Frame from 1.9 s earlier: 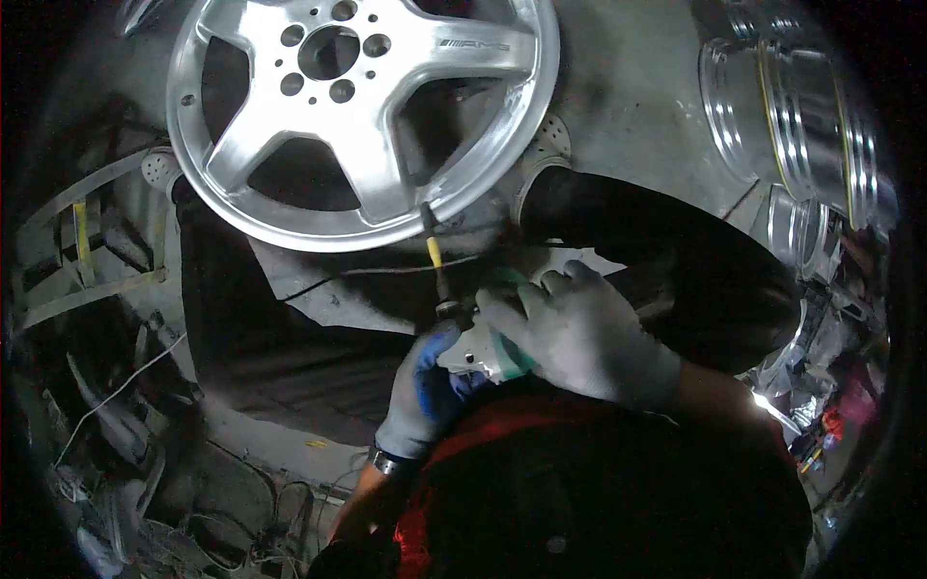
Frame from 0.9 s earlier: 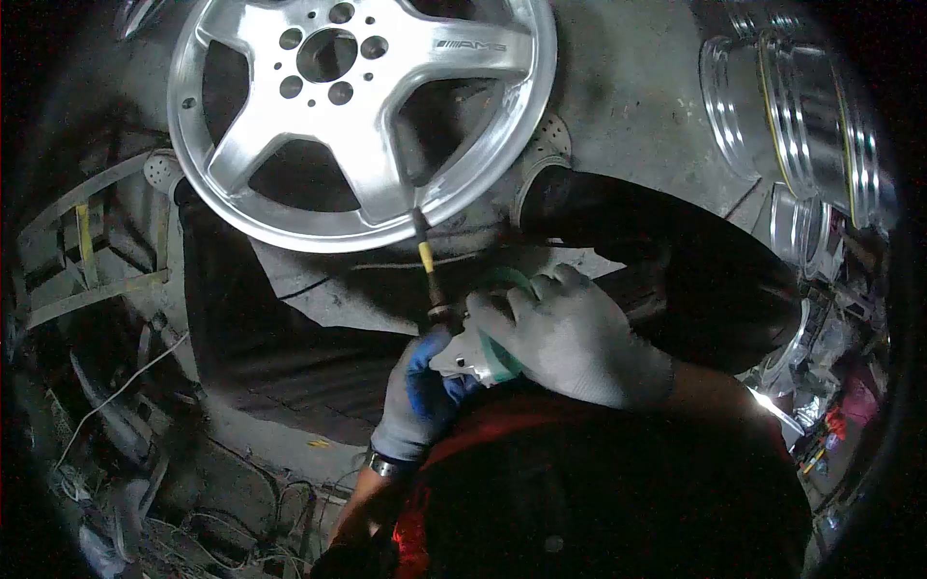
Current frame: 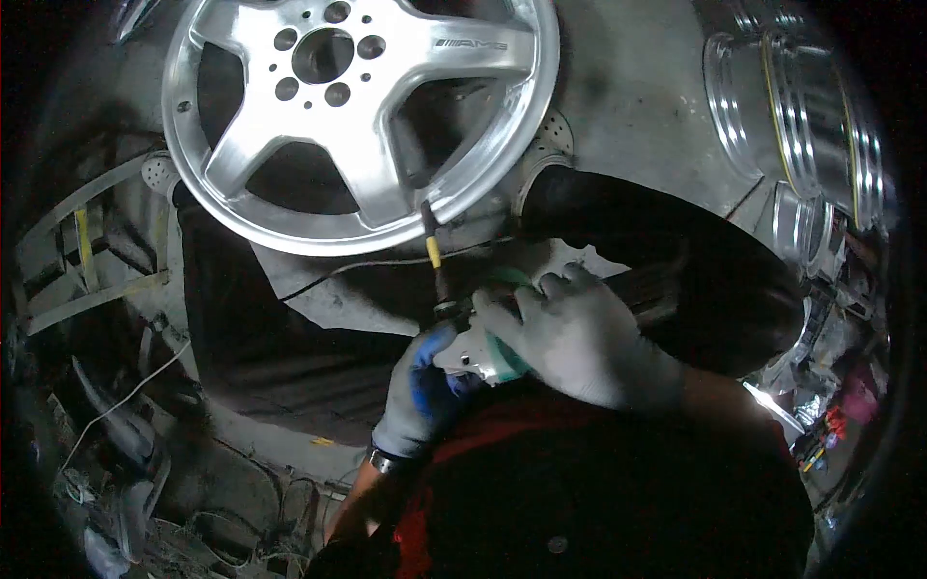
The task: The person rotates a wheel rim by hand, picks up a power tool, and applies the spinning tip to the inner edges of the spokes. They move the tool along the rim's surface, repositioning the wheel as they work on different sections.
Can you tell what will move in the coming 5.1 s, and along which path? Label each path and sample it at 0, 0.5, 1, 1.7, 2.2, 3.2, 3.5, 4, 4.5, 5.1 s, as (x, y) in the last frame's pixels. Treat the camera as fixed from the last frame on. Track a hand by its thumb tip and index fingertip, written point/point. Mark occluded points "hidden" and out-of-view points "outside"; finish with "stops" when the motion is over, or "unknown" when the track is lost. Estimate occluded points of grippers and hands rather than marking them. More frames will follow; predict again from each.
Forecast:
green and silver angle grinder with sanding tip: (487, 347) (487, 346) (476, 345) (503, 327) (504, 320) (501, 315) (505, 311) (509, 305) (506, 297) (481, 297)
left hand: (453, 346)/(463, 314) (456, 343)/(454, 318) (433, 328)/(455, 312) (466, 333)/(474, 304) (455, 335)/(474, 291) (449, 303)/(476, 280) (448, 289)/(479, 272) (449, 278)/(486, 262) (450, 271)/(488, 256) (423, 270)/(471, 256)
right hand: (526, 330)/(495, 289) (523, 324)/(493, 288) (516, 323)/(485, 288) (542, 332)/(501, 269) (550, 334)/(502, 261) (546, 330)/(490, 253) (545, 318)/(500, 246) (549, 315)/(498, 241) (545, 299)/(501, 234) (523, 296)/(472, 230)

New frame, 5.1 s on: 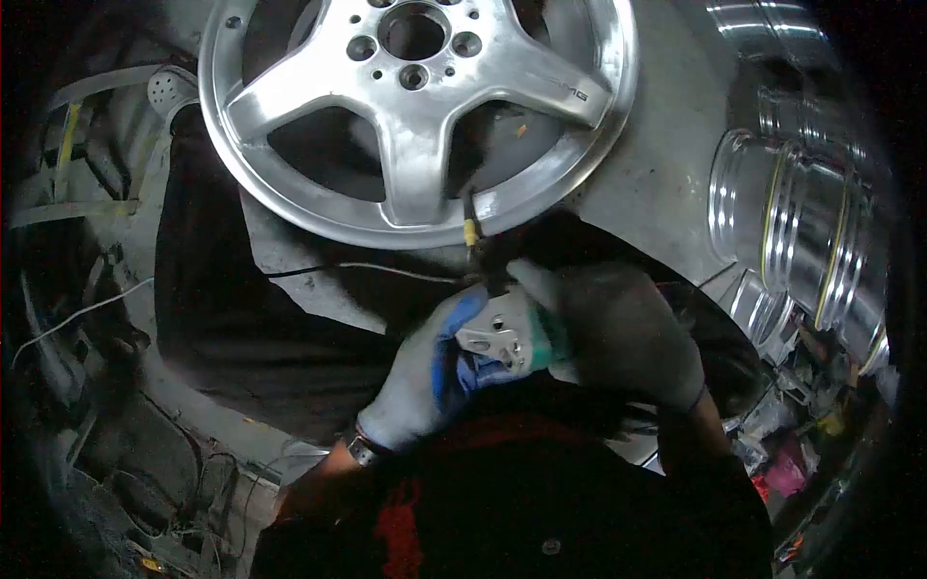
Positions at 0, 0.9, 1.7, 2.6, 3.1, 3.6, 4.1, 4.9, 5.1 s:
green and silver angle grinder with sanding tip: (516, 329) (527, 311) (539, 300) (530, 318) (517, 356) (474, 382) (449, 371) (460, 368) (460, 358)
left hand: (467, 289)/(505, 284) (481, 273)/(513, 269) (491, 258)/(534, 260) (474, 279)/(516, 274) (476, 368)/(489, 322) (434, 374)/(450, 345) (424, 380)/(414, 332) (430, 387)/(426, 343) (435, 381)/(426, 333)
right hand: (553, 336)/(530, 265) (568, 315)/(541, 242) (580, 313)/(559, 232) (569, 329)/(539, 250) (538, 356)/(530, 291) (505, 391)/(470, 329) (478, 393)/(435, 322) (485, 384)/(447, 311) (486, 374)/(456, 302)

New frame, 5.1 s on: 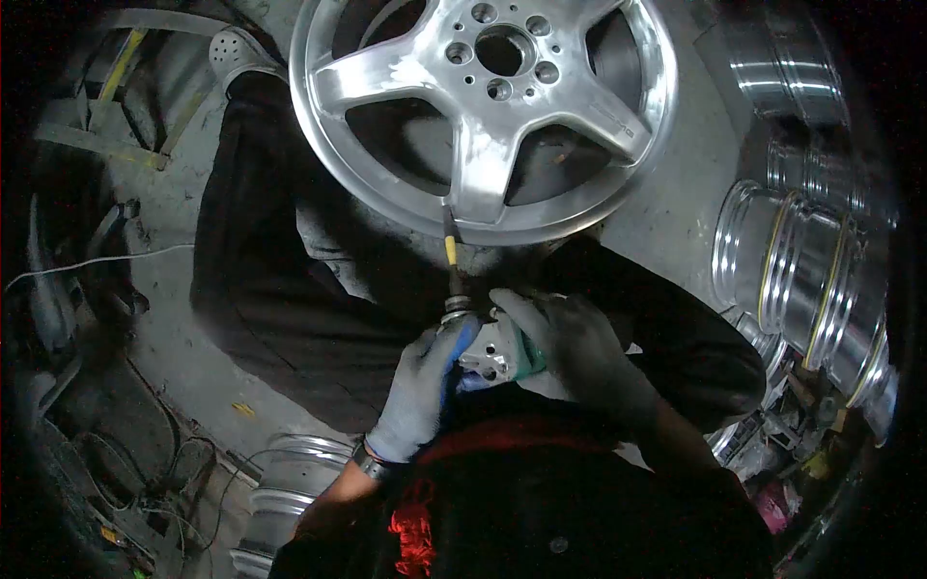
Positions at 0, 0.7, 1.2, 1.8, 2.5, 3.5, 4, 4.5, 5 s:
green and silver angle grinder with sanding tip: (503, 347) (497, 339) (487, 326) (486, 320) (497, 320) (522, 366) (517, 312) (499, 320) (487, 319)
left hand: (474, 369)/(473, 320) (462, 326)/(471, 308) (441, 289)/(477, 278) (441, 281)/(479, 275) (458, 292)/(490, 280) (502, 380)/(532, 337) (496, 308)/(518, 278) (471, 292)/(494, 283) (452, 280)/(486, 273)
right hand: (522, 367)/(509, 292) (515, 368)/(503, 284) (496, 359)/(489, 276) (492, 355)/(488, 266) (495, 351)/(496, 269) (497, 389)/(506, 338) (505, 345)/(511, 268) (499, 337)/(498, 273) (487, 334)/(490, 272)

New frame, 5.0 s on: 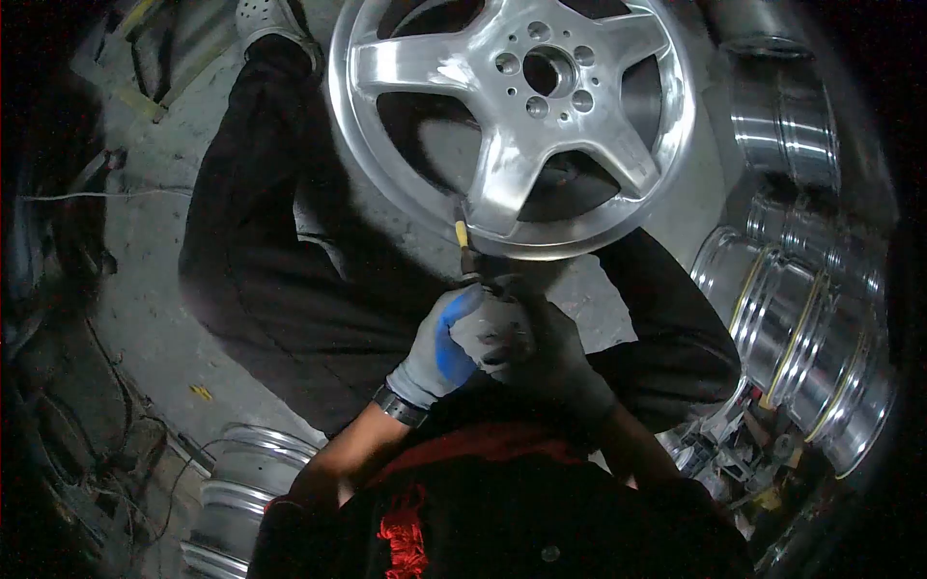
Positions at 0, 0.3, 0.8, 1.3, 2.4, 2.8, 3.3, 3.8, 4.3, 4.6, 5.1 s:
green and silver angle grinder with sanding tip: (494, 327) (493, 326) (482, 322) (477, 316) (500, 324) (497, 330) (491, 329) (488, 322) (478, 320) (473, 318) (464, 312)
left hand: (466, 284)/(499, 281) (462, 282)/(500, 278) (431, 265)/(477, 273) (436, 263)/(490, 262) (467, 281)/(502, 283) (465, 291)/(501, 288) (459, 282)/(497, 280) (453, 274)/(497, 274) (441, 270)/(493, 269) (433, 264)/(484, 267) (421, 258)/(482, 257)

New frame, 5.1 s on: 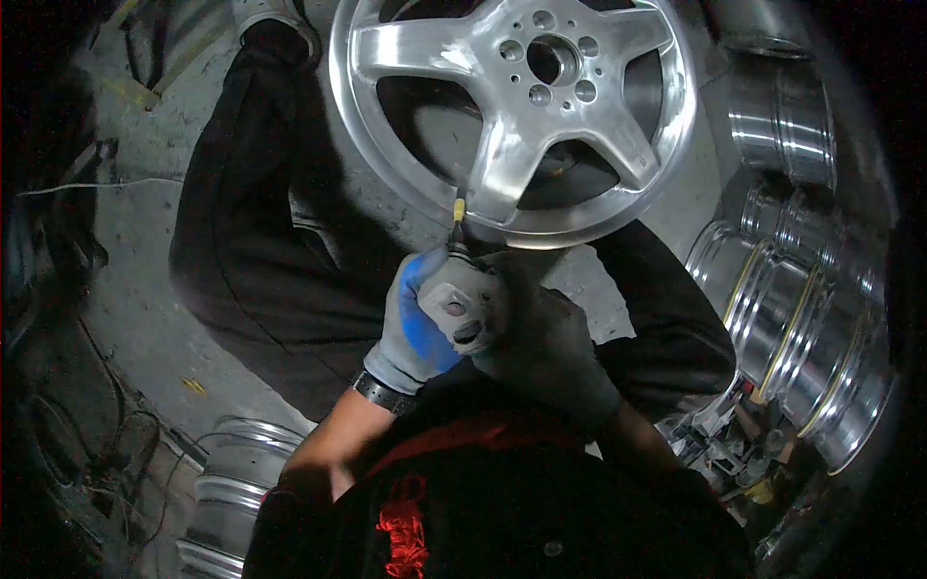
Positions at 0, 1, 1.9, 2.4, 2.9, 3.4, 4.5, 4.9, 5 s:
green and silver angle grinder with sanding tip: (463, 300) (451, 282) (467, 306) (482, 310) (473, 314) (481, 316) (493, 312) (512, 307) (513, 306)
left hand: (420, 243)/(482, 244) (410, 227)/(471, 225) (422, 249)/(480, 254) (433, 256)/(487, 260) (432, 259)/(480, 265) (449, 267)/(490, 269) (456, 261)/(497, 262) (468, 264)/(507, 259) (477, 271)/(508, 263)
right hand: (478, 329)/(496, 263) (471, 311)/(493, 256) (488, 335)/(496, 265) (490, 346)/(503, 264) (485, 348)/(502, 266) (489, 340)/(502, 269) (500, 336)/(510, 266) (509, 335)/(521, 255) (511, 334)/(525, 260)

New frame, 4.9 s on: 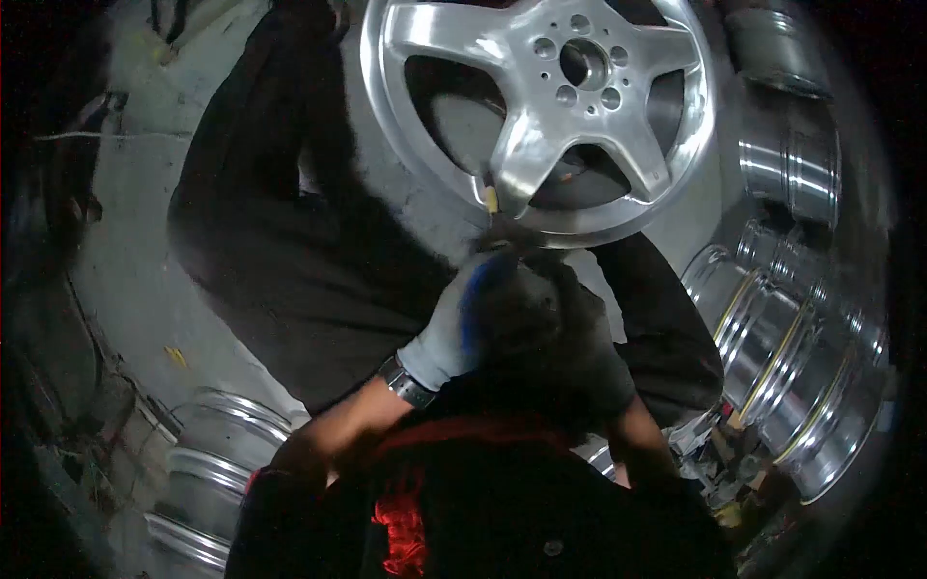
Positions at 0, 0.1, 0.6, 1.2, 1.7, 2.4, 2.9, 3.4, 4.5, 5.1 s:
green and silver angle grinder with sanding tip: (519, 301) (519, 301) (522, 314) (533, 322) (535, 325) (538, 332) (537, 339) (528, 333) (528, 295) (528, 299)
left hand: (479, 252)/(518, 252) (487, 261)/(518, 256) (518, 316)/(524, 263) (517, 296)/(537, 270) (510, 295)/(532, 281) (525, 310)/(546, 289) (522, 310)/(539, 299) (501, 281)/(539, 283) (499, 285)/(513, 247) (520, 289)/(524, 248)
right hand: (512, 329)/(534, 250) (512, 329)/(535, 256) (514, 332)/(533, 264) (524, 336)/(545, 274) (525, 338)/(534, 288) (524, 351)/(541, 285) (525, 352)/(543, 292) (526, 349)/(541, 290) (530, 318)/(540, 244) (515, 334)/(533, 255)

